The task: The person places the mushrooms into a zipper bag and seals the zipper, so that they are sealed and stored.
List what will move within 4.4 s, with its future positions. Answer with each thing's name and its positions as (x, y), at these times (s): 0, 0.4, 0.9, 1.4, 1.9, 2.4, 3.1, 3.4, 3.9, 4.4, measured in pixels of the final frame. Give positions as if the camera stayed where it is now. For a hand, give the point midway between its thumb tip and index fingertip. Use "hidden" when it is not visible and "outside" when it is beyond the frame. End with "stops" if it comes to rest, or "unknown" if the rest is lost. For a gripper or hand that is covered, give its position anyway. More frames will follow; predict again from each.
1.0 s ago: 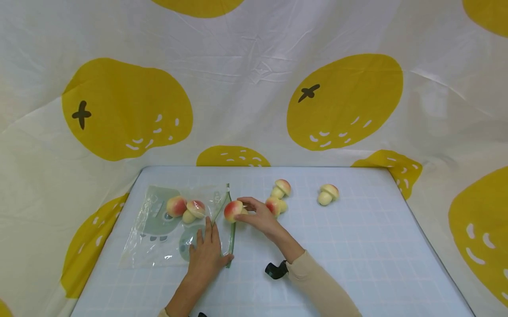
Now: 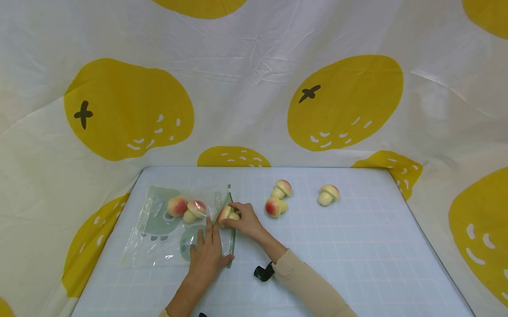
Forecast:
red-capped toy mushroom: (228, 216) (225, 215) (216, 211) (205, 207) (198, 205) stops
right hand: (223, 216) (227, 216) (224, 214) (219, 214) (212, 212) (211, 216) (230, 216) (238, 215) (260, 210) (286, 204)

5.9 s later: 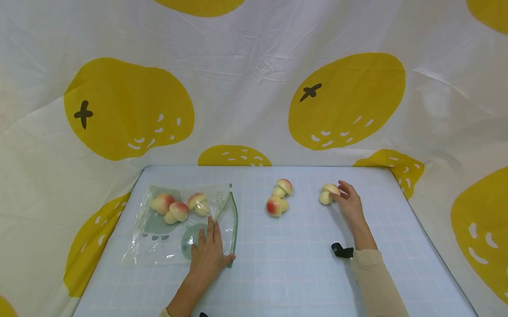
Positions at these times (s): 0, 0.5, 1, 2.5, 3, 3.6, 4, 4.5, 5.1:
red-capped toy mushroom: (329, 194) (328, 193) (329, 193) (305, 192) (278, 198) (245, 211) (237, 217) (232, 218) (228, 216)
right hand: (337, 187) (332, 189) (333, 190) (307, 189) (279, 194) (244, 208) (235, 213) (230, 214) (227, 213)

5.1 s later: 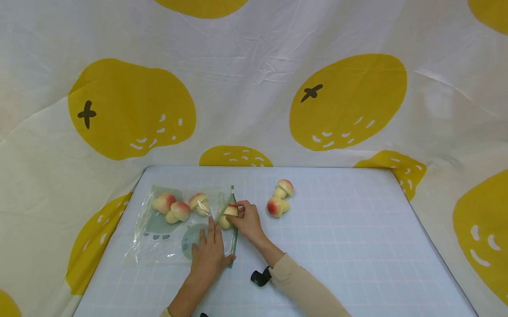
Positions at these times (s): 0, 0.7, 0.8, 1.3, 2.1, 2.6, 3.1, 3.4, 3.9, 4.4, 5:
red-capped toy mushroom: (229, 216) (211, 210) (210, 209) (201, 207) stops
right hand: (228, 213) (220, 216) (219, 216) (212, 212) (225, 214) (238, 211) (254, 206) (268, 200) (288, 185) (293, 180) (287, 182)

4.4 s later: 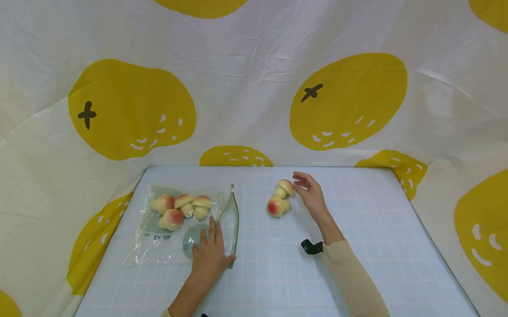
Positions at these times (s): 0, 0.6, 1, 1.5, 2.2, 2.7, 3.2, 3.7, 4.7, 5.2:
red-capped toy mushroom: (284, 188) (284, 188) (284, 189) (282, 188) (284, 187) (287, 185) (287, 184) (279, 189) (246, 204) (234, 217)
right hand: (293, 180) (287, 182) (287, 183) (286, 183) (288, 182) (291, 180) (293, 181) (284, 186) (247, 200) (234, 213)

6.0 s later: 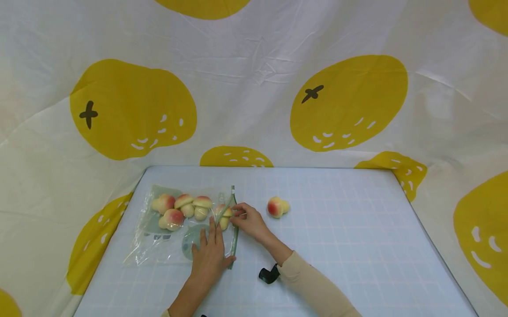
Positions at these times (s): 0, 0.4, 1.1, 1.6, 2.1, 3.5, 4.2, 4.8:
red-capped toy mushroom: (223, 216) (216, 213) (203, 213) (198, 219) (193, 223) stops
right hand: (228, 216) (224, 217) (214, 215) (211, 218) (213, 219) (262, 206) (283, 192) (284, 201)

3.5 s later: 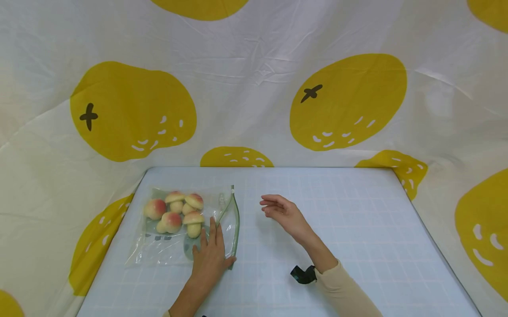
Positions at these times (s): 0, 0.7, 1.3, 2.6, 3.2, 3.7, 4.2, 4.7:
red-capped toy mushroom: (278, 207) (278, 207) (278, 207) (276, 207) (275, 206) (272, 206) (261, 209) (243, 216)
right hand: (262, 206) (283, 192) (284, 201) (280, 207) (279, 207) (277, 208) (265, 210) (247, 216)

